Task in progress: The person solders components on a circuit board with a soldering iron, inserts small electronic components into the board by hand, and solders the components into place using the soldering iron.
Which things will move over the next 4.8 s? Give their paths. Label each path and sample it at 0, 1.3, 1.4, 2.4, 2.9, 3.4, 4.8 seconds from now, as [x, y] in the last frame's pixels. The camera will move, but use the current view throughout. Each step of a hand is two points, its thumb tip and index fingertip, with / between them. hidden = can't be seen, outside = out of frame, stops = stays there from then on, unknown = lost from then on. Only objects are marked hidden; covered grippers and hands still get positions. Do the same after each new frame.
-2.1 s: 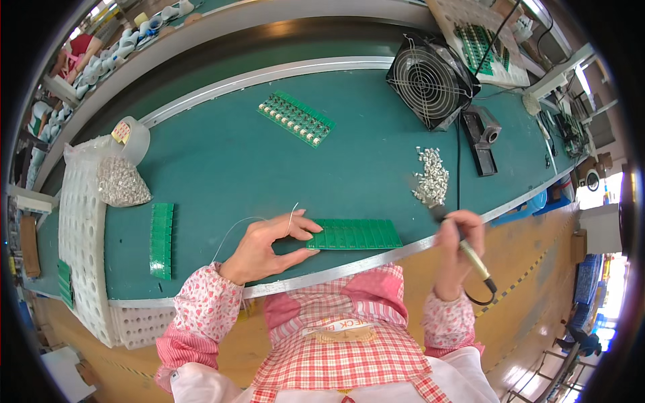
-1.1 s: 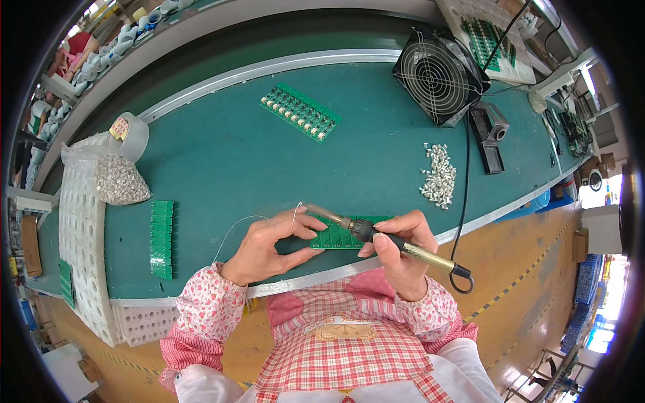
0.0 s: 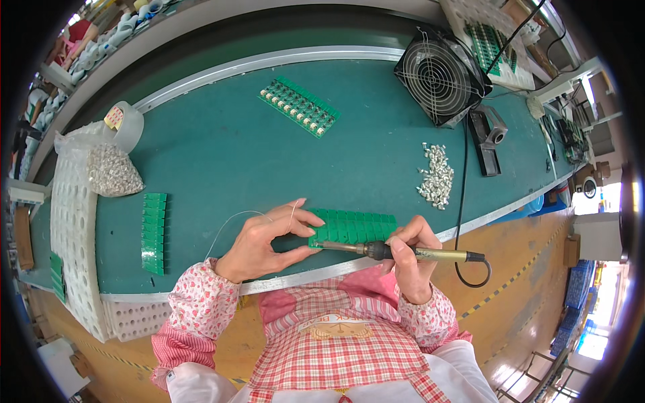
green circuit board panel: [352, 229] [351, 186] [353, 185] [326, 181] [329, 189] [326, 191] [324, 197]
soldering iron: [399, 252] [398, 206] [399, 210] [513, 154] stops
thin solder wire: [241, 213] [262, 206] [261, 203] [258, 181] [256, 183] stops
left hand: [308, 250]/[306, 237] [346, 193]/[342, 173] [350, 190]/[348, 172] [337, 173]/[333, 157] [346, 181]/[340, 161] stops
right hand: [393, 241]/[397, 244] [373, 205]/[390, 181] [371, 204]/[388, 180] [439, 164]/[446, 150] [422, 162]/[428, 158] [413, 169]/[413, 157] [359, 165]/[352, 167]

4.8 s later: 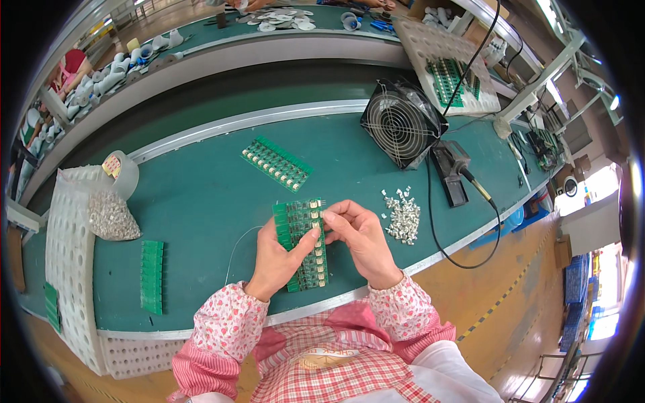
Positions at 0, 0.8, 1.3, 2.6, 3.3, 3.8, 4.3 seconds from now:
green circuit board panel: [301, 245] [294, 240] [293, 244] [313, 242] [304, 234] [295, 227] [299, 233]
left hand: [316, 231]/[311, 216] [307, 224]/[299, 211] [305, 228]/[299, 215] [331, 243]/[324, 219] [322, 230]/[312, 210] [311, 223]/[304, 208] [315, 230]/[306, 212]
right hand: [329, 215]/[324, 217] [377, 217]/[383, 207] [348, 225]/[349, 214] [332, 220]/[336, 221] [385, 196]/[390, 193] [338, 216]/[335, 209] [325, 217]/[323, 221]

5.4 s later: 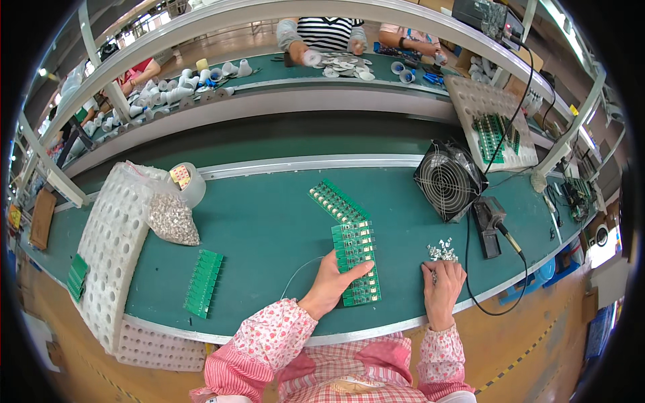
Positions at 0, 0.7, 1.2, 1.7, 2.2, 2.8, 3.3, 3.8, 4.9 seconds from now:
right hand: [428, 269]/[432, 266] [384, 254]/[380, 253] [382, 259]/[379, 253] [378, 261]/[375, 259] [377, 262]/[372, 263] [375, 264]/[377, 263] [426, 250]/[432, 244] [409, 259]/[411, 256] [386, 264]/[387, 257]

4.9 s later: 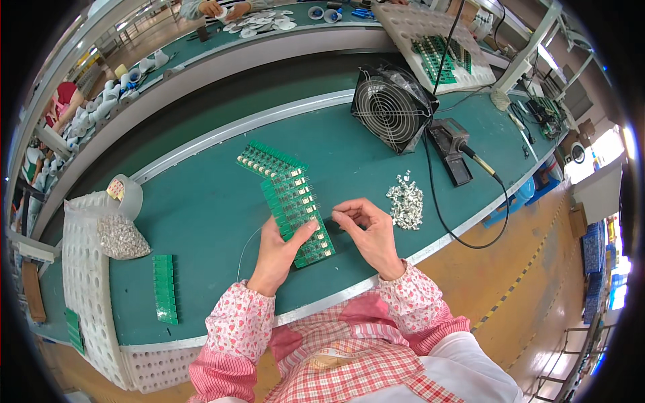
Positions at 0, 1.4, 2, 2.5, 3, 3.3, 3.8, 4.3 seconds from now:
left hand: [313, 223]/[308, 210] [316, 229]/[310, 215] [322, 232]/[310, 212] [322, 230]/[311, 211] [322, 229]/[309, 209] [322, 230]/[311, 209] [329, 229]/[318, 205] [314, 223]/[304, 205]
right hand: [338, 217]/[338, 208] [323, 220]/[323, 221] [325, 221]/[328, 216] [377, 200]/[382, 195] [364, 204]/[365, 196] [365, 208]/[365, 198] [375, 205]/[370, 196] [336, 225]/[328, 217]

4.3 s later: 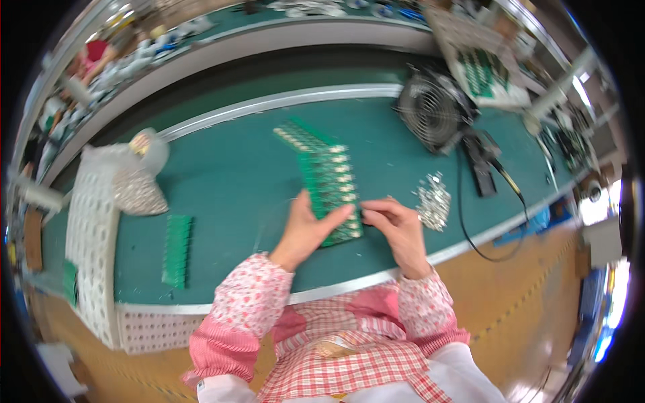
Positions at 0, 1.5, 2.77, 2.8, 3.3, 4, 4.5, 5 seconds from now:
left hand: [351, 208]/[342, 189] [353, 215]/[344, 193] [360, 223]/[350, 194] [360, 223]/[349, 194] [358, 222]/[348, 198] [363, 231]/[353, 199] [364, 228]/[354, 194] [362, 227]/[350, 189]
right hand: [370, 215]/[363, 206] [400, 211]/[405, 202] [381, 214]/[381, 210] [380, 215]/[379, 211] [368, 214]/[364, 216] [369, 221]/[370, 221] [390, 208]/[394, 202] [420, 200]/[424, 196]

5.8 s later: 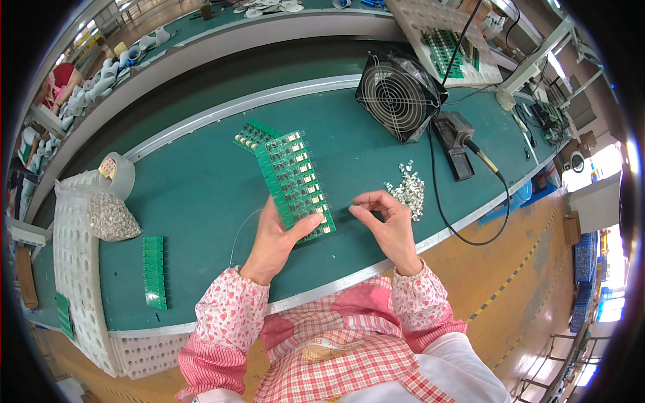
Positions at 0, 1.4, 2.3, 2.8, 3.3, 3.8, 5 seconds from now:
right hand: [354, 211]/[356, 201] [333, 213]/[334, 217] [389, 184]/[395, 178] [357, 208]/[360, 194] [352, 216]/[353, 206] [349, 218]/[348, 217] [328, 223]/[332, 221]

